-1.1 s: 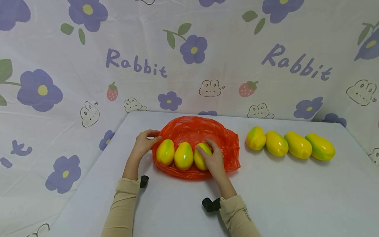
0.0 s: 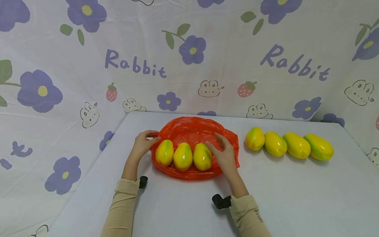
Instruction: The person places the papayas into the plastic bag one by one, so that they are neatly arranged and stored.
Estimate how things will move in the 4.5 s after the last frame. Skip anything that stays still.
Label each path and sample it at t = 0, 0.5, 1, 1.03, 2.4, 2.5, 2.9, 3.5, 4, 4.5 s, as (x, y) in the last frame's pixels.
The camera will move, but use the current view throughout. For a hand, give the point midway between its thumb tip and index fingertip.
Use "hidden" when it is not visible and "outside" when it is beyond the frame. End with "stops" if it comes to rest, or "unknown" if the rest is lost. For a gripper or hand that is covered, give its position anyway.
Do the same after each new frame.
right hand: (212, 135) (221, 132) (238, 130) (239, 130) (293, 128) (295, 128) (305, 130) (313, 138) (316, 142) (314, 142)

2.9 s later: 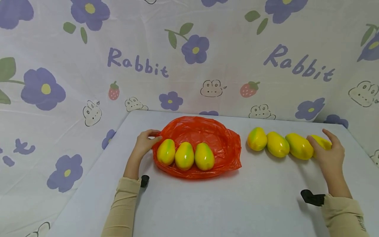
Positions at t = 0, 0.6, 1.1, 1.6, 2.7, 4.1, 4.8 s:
yellow-green papaya: (321, 144) (321, 144) (321, 144) (319, 148) (323, 146) (312, 135) (295, 131)
right hand: (309, 131) (316, 139) (319, 143) (318, 143) (321, 144) (313, 134) (298, 129)

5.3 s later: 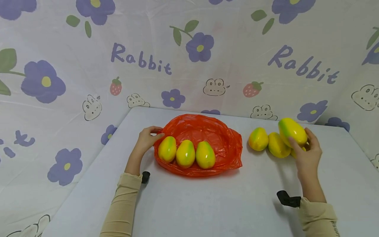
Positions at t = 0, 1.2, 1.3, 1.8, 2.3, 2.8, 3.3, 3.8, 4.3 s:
yellow-green papaya: (293, 132) (269, 132) (267, 133) (252, 136) (238, 138) (228, 145) (226, 149) (223, 152) (223, 152)
right hand: (292, 131) (271, 131) (269, 132) (254, 135) (241, 137) (231, 142) (229, 146) (227, 148) (226, 151)

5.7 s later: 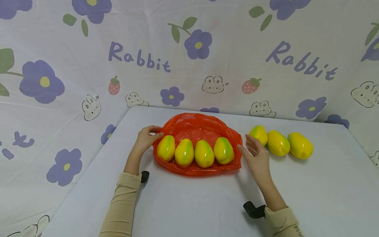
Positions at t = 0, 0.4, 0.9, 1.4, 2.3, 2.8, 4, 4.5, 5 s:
yellow-green papaya: (300, 145) (300, 145) (300, 145) (300, 145) (300, 145) (299, 145) (301, 144) (301, 136) (294, 129)
right hand: (240, 138) (249, 135) (264, 128) (278, 125) (297, 132) (298, 138) (299, 140) (298, 135) (292, 128)

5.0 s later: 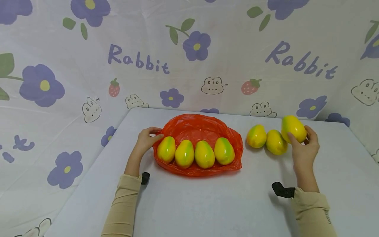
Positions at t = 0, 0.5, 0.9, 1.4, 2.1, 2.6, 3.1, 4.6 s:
yellow-green papaya: (294, 129) (276, 124) (261, 122) (245, 121) (224, 122) (210, 123) (201, 125) (188, 128)
right hand: (292, 128) (275, 123) (261, 120) (247, 120) (227, 120) (215, 121) (206, 122) (193, 125)

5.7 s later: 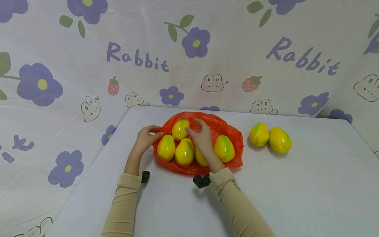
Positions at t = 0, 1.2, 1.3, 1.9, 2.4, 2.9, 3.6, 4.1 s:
right hand: (194, 123) (205, 120) (207, 120) (219, 118) (235, 118) (254, 117) (282, 119) (288, 130)

